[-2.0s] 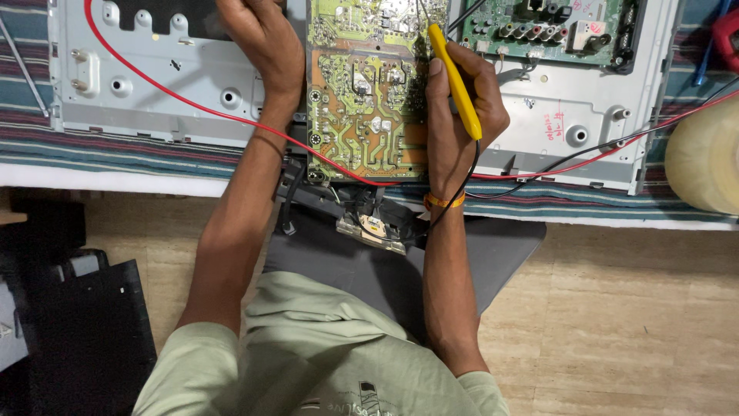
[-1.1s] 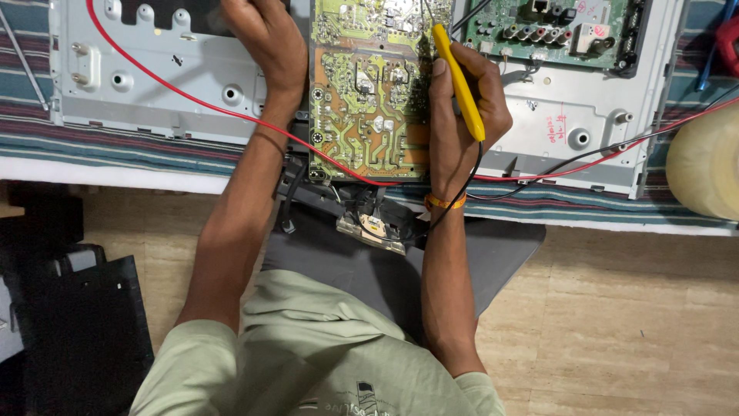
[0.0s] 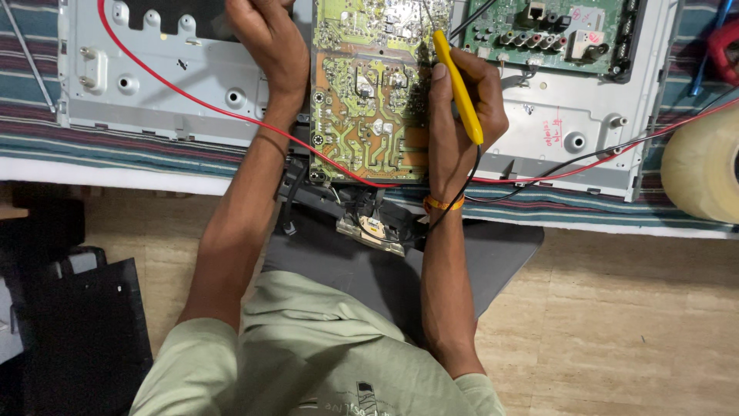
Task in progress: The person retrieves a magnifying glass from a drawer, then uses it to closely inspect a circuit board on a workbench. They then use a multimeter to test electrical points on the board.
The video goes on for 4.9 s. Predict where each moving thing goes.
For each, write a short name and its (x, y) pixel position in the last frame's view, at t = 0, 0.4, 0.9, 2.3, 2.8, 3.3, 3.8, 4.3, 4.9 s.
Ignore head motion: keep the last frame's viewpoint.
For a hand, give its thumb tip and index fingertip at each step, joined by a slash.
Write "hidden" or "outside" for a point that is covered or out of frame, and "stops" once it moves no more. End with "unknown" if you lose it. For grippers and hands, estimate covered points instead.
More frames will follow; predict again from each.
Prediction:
yellow multimeter probe with black lead: (458, 88) (448, 85) (460, 82) outside outside outside stops
yellow multimeter probe with red lead: hidden outside outside (696, 244) outside (705, 159) stops
left hand: outside/(266, 6) outside outside (554, 207)/(553, 157) (339, 235)/(335, 200) (364, 292)/(364, 270) (360, 288)/(362, 274) (366, 352)/(375, 339) (432, 367)/(428, 354)
right hand: (444, 68)/(455, 54) (429, 70)/(444, 51) (442, 67)/(458, 45) (712, 291)/outside outside (677, 224)/(686, 215) (563, 197)/(558, 192) (559, 211)/(555, 210) (510, 193)/(513, 191)

